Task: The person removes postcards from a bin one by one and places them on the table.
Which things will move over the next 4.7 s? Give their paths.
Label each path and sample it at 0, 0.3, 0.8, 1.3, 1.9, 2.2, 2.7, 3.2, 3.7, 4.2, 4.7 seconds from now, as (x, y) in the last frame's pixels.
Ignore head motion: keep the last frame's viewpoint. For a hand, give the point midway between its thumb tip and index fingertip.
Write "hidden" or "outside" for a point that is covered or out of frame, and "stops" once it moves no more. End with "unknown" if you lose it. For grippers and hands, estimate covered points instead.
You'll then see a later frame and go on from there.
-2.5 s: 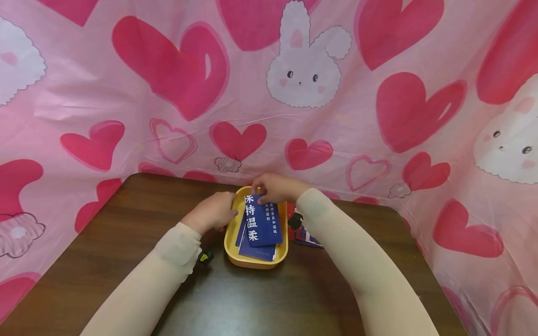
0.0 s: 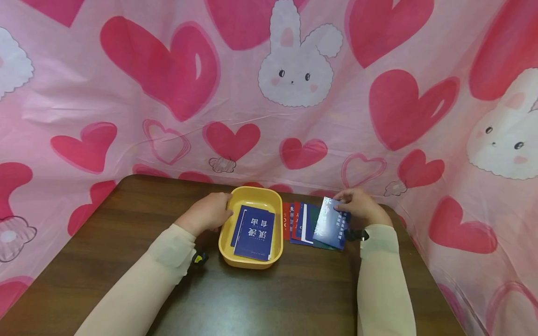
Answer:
blue postcard reading 保持温柔: (332, 223) (330, 224) (326, 225) (326, 224) (318, 226) stops
blue postcard reading 浪漫自由: (255, 233) (255, 233) (255, 233) (255, 233) (255, 233) (255, 233) (255, 233) (251, 236) (250, 237) (254, 230) (257, 215)
right hand: (335, 206) (332, 209) (328, 212) (327, 211) (313, 199) (294, 199) (257, 209) (250, 218) (247, 222) (248, 215) (249, 196)

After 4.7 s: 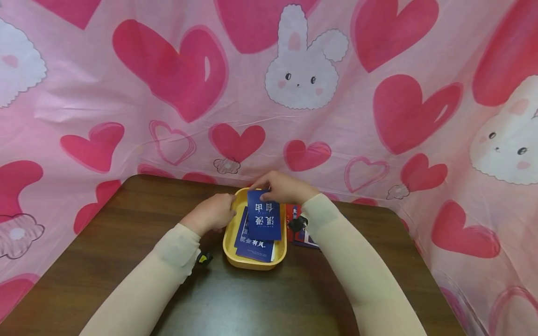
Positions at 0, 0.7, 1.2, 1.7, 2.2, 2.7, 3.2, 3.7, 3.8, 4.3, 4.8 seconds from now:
blue postcard reading 浪漫自由: (264, 216) (286, 204) (311, 200) (336, 214) (339, 223) (336, 226) (336, 227) (332, 225) stops
right hand: (254, 197) (287, 181) (315, 178) (337, 196) (335, 205) (331, 211) (330, 214) (325, 200) (321, 197) (277, 201) (255, 219)

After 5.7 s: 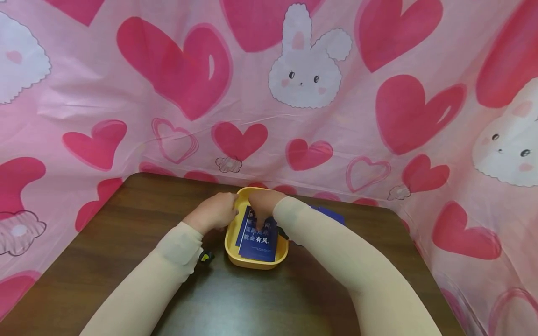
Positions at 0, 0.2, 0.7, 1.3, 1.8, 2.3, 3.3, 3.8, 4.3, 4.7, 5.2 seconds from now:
blue postcard with four lines of white text: (259, 234) (260, 232) (264, 220) (287, 198) (322, 202) (334, 222) (337, 225) (339, 225) stops
right hand: (254, 222) (255, 218) (254, 202) (284, 177) (322, 182) (335, 203) (330, 214) (330, 214) (327, 205) (313, 193) (269, 194)

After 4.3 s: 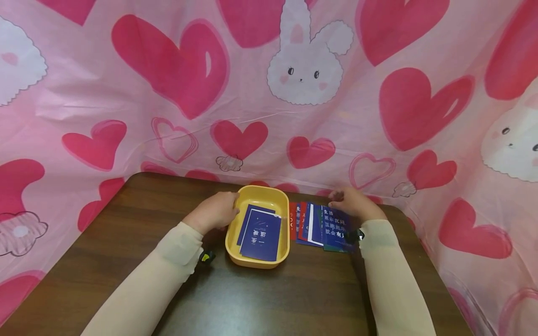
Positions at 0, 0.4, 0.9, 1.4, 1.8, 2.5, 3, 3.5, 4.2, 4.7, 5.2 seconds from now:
blue postcard reading 一生温暖: (261, 235) (261, 235) (261, 235) (261, 235) (259, 237) (258, 236) (264, 225) (273, 208) (319, 203) (340, 222) (343, 228)
right hand: (330, 204) (315, 191) (270, 193) (256, 210) (258, 218) (259, 218) (258, 206) (268, 187) (315, 182) (337, 201) (342, 213)

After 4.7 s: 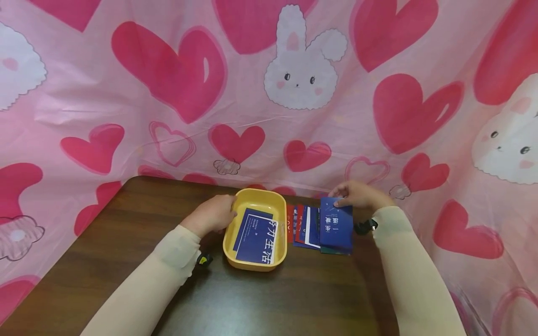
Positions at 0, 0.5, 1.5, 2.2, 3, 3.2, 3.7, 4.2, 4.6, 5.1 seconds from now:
blue postcard reading 努力生活: (256, 239) (256, 239) (256, 239) (256, 239) (256, 239) (258, 240) (258, 240) (257, 237) (255, 237) (260, 226)
right hand: (333, 203) (338, 215) (334, 219) (298, 195) (256, 215) (255, 218) (252, 221) (254, 222) (253, 222) (249, 209)

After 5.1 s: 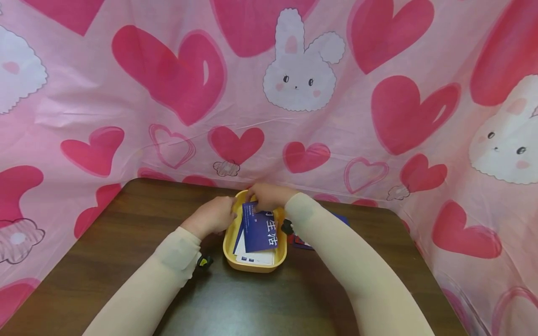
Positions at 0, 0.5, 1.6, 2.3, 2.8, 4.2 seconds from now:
blue postcard reading 努力生活: (260, 227) (272, 213) (332, 212) (345, 230) (342, 234) hidden
right hand: (249, 210) (261, 195) (327, 194) (339, 217) (338, 221) (259, 207)

